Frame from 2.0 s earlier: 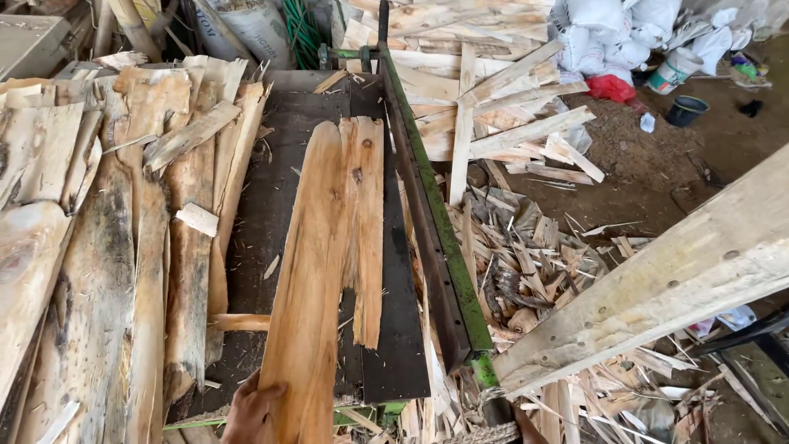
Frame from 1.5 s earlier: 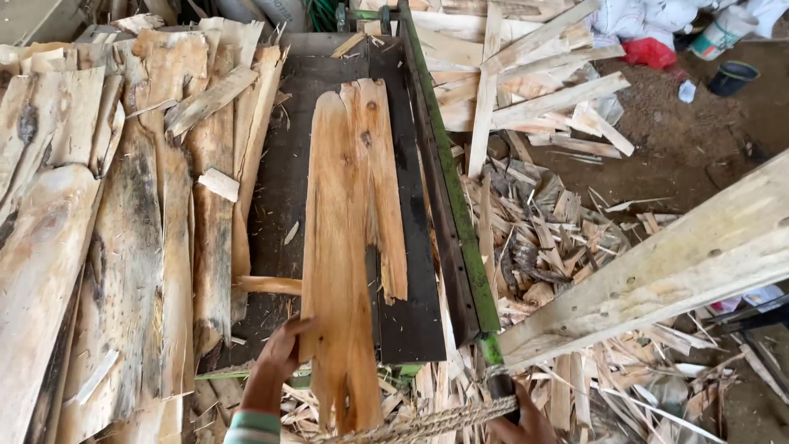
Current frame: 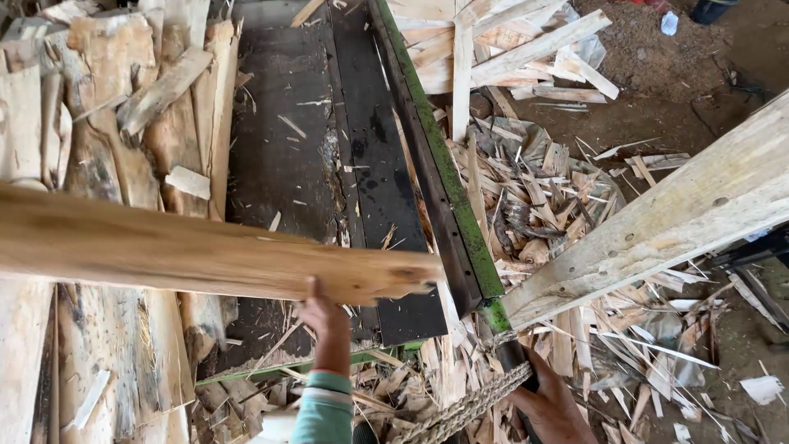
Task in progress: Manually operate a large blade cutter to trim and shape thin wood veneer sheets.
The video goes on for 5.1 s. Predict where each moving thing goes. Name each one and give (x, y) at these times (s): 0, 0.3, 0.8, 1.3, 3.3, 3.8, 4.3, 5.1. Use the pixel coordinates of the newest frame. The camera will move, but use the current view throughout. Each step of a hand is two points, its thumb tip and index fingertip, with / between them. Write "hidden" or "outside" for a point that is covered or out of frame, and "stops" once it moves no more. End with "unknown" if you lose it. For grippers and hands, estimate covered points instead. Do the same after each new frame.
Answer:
orange-brown knotted veneer sheet: (173, 250) (207, 259) (214, 304) (203, 277) (207, 295) (241, 332) (282, 342) (301, 361)
green cutter blade arm with handle: (444, 179) (451, 176) (439, 175) (436, 180) hidden (440, 180) (451, 187) (447, 196)
left hand: (313, 276)/(304, 282) (330, 292)/(336, 289) (324, 289)/(320, 291) (310, 284)/(312, 290) (306, 310)/(309, 311) (383, 364)/(394, 371) (370, 382)/(380, 393) (403, 394)/(428, 401)

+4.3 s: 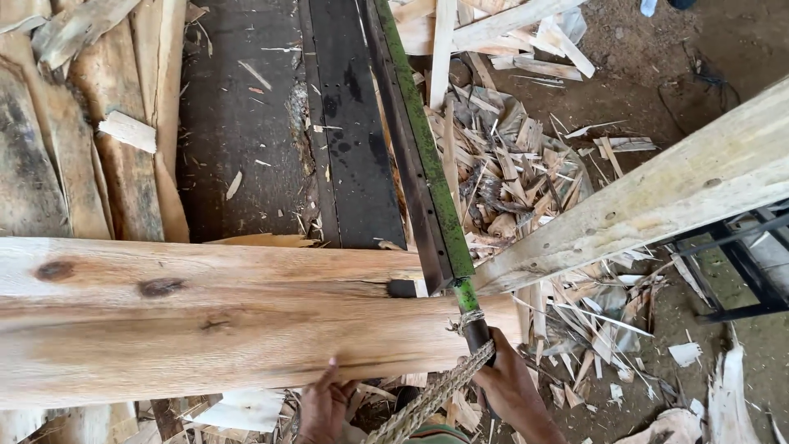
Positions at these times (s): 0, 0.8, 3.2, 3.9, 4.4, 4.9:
orange-brown knotted veneer sheet: (234, 321) (256, 339) (275, 168) (247, 267) (186, 303) (148, 317)
green cutter blade arm with handle: (425, 160) (420, 170) (408, 145) stops
left hand: (331, 360)/(341, 371) (365, 371)/(390, 377) (263, 278)/(258, 277) (76, 367)/(84, 352) unknown
right hand: (465, 359)/(475, 338) (460, 355)/(475, 336) (332, 337)/(342, 327) (321, 320)/(329, 312) (253, 350)/(249, 353) (324, 359)/(317, 353)

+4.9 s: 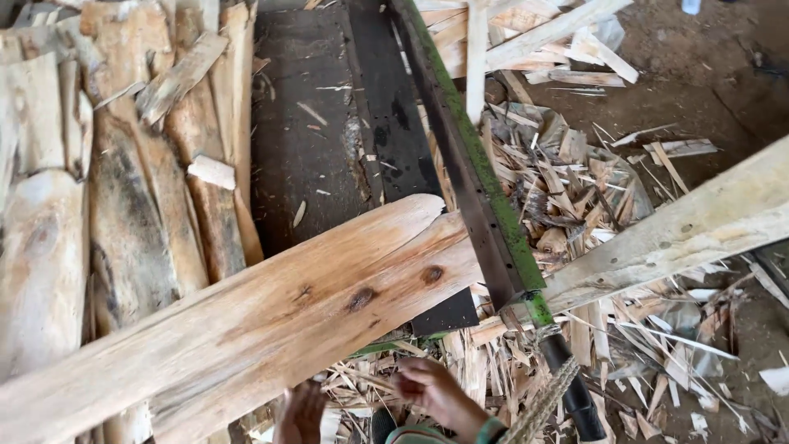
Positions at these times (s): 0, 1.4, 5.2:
orange-brown knotted veneer sheet: (253, 331) (270, 281) (412, 187)
left hand: (278, 423)/(291, 407) (254, 315)/(250, 335) (383, 226)/(387, 229)
right hand: (406, 370)/(398, 364) (529, 378)/(545, 337) unknown

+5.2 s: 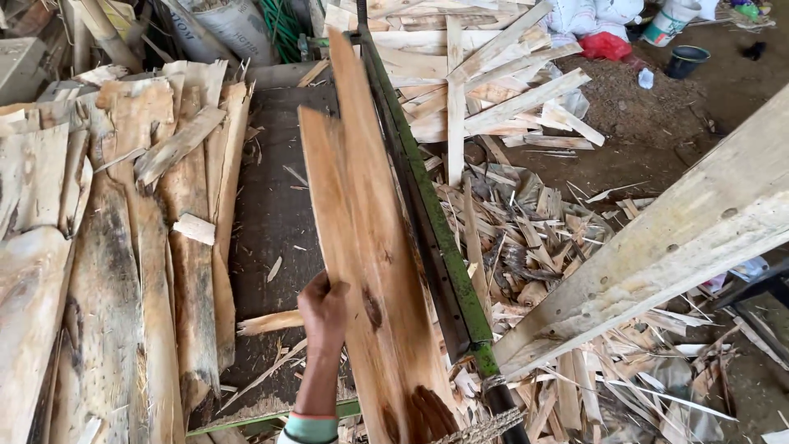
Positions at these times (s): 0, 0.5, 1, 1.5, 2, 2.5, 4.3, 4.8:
orange-brown knotted veneer sheet: (370, 253) (345, 274) (363, 324) (363, 298) (360, 293) (360, 291) (358, 237) (348, 238)
left hand: (341, 291)/(344, 294) (368, 280)/(359, 262) (322, 443)/(294, 430) (336, 412)/(334, 402) (335, 393)/(332, 388) (340, 396)/(337, 387) (336, 322)/(333, 313) (329, 329)/(327, 321)

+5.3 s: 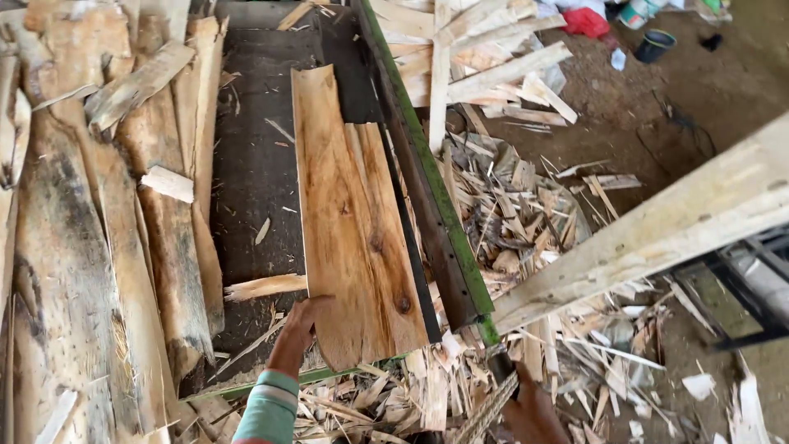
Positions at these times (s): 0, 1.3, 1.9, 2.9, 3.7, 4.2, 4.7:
orange-brown knotted veneer sheet: (355, 228) (205, 310) (215, 311) (224, 306) (212, 403) (133, 413) outside
green cutter blade arm with handle: hidden hidden (429, 207) (414, 219) (421, 180) stops
left hand: (332, 300)/(330, 299) (301, 331)/(296, 329) (310, 324)/(304, 324) (315, 322)/(305, 319) outside outside outside

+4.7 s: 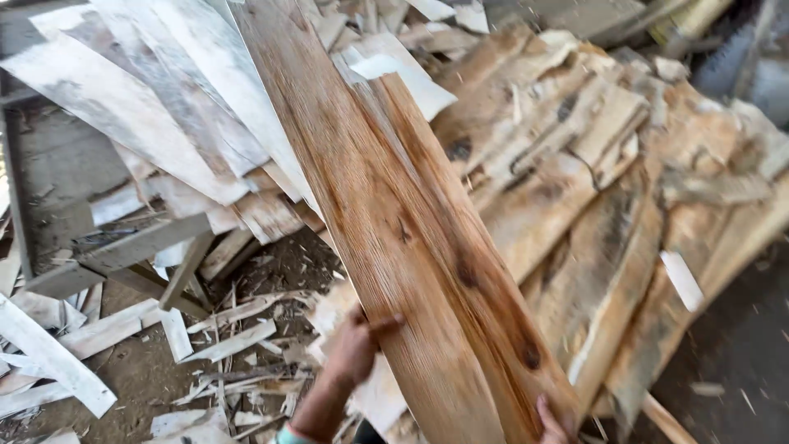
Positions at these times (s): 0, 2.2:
orange-brown knotted veneer sheet: (413, 228) (332, 118)
pale round-tipped veneer sheet: (530, 234) (535, 299)
left hand: (395, 309)/(392, 294) (455, 373)/(455, 335)

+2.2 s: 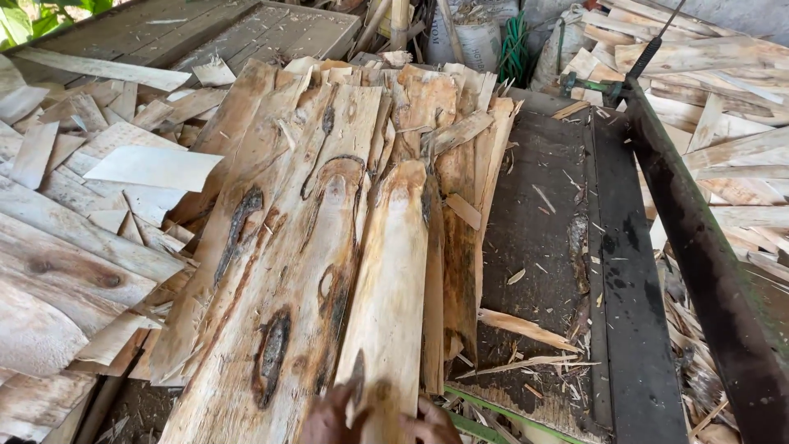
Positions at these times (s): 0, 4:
right hand: (409, 415)/(419, 401) outside

